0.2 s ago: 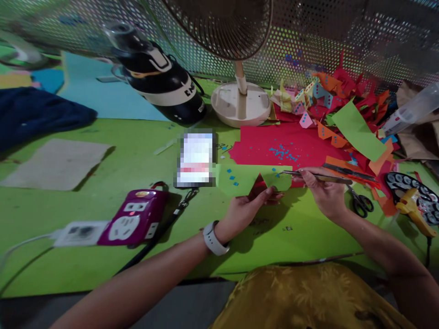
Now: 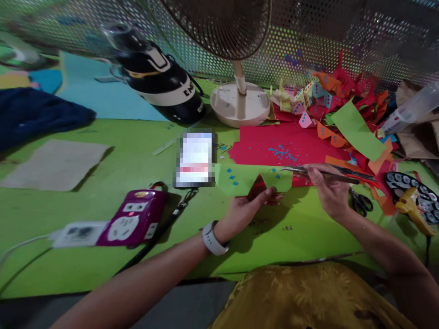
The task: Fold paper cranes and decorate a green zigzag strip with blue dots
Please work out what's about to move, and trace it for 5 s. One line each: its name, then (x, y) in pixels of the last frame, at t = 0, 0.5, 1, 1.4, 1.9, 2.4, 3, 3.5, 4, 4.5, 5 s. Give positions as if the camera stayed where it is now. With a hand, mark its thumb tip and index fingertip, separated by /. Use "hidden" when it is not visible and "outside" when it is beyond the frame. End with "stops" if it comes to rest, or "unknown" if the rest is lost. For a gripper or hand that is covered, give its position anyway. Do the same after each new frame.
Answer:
green paper strip with blue dots: (253, 176) (262, 179) (258, 182) (258, 182) (258, 181) (260, 180) (263, 180) (268, 173) (258, 182) (251, 178) (249, 175)
metal tweezers: (316, 174) (312, 181) (304, 184) (302, 185) (303, 185) (305, 184) (304, 184) (310, 181) (319, 173) (316, 188) (316, 188)
left hand: (277, 189)/(276, 193) (278, 198)/(275, 198) (279, 193)/(272, 192) (278, 196)/(269, 202) (280, 197)/(271, 200) (277, 197)/(271, 196) (283, 200)/(275, 195) (280, 197)/(276, 193) (278, 198)/(274, 204) (273, 191)/(270, 201) (270, 187)/(266, 195)
right hand: (309, 170)/(302, 168) (290, 182)/(289, 170) (286, 188)/(285, 175) (283, 194)/(282, 175) (283, 196)/(283, 175) (286, 192)/(283, 173) (281, 195)/(281, 174) (289, 193)/(288, 173) (309, 177)/(299, 166) (347, 191)/(330, 179) (406, 214)/(410, 202)

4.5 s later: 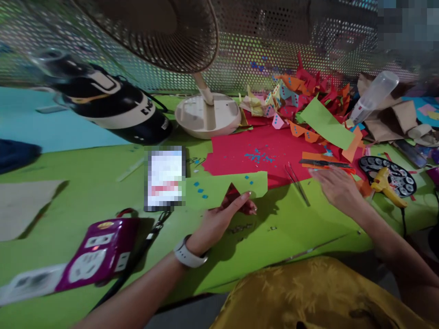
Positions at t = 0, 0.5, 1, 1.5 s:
yellow glue gun: (384, 186) (382, 183) (382, 183) (329, 182)
right hand: (326, 181)/(308, 173) (384, 192)/(386, 180) (379, 192)/(387, 185) (314, 193)/(317, 193)

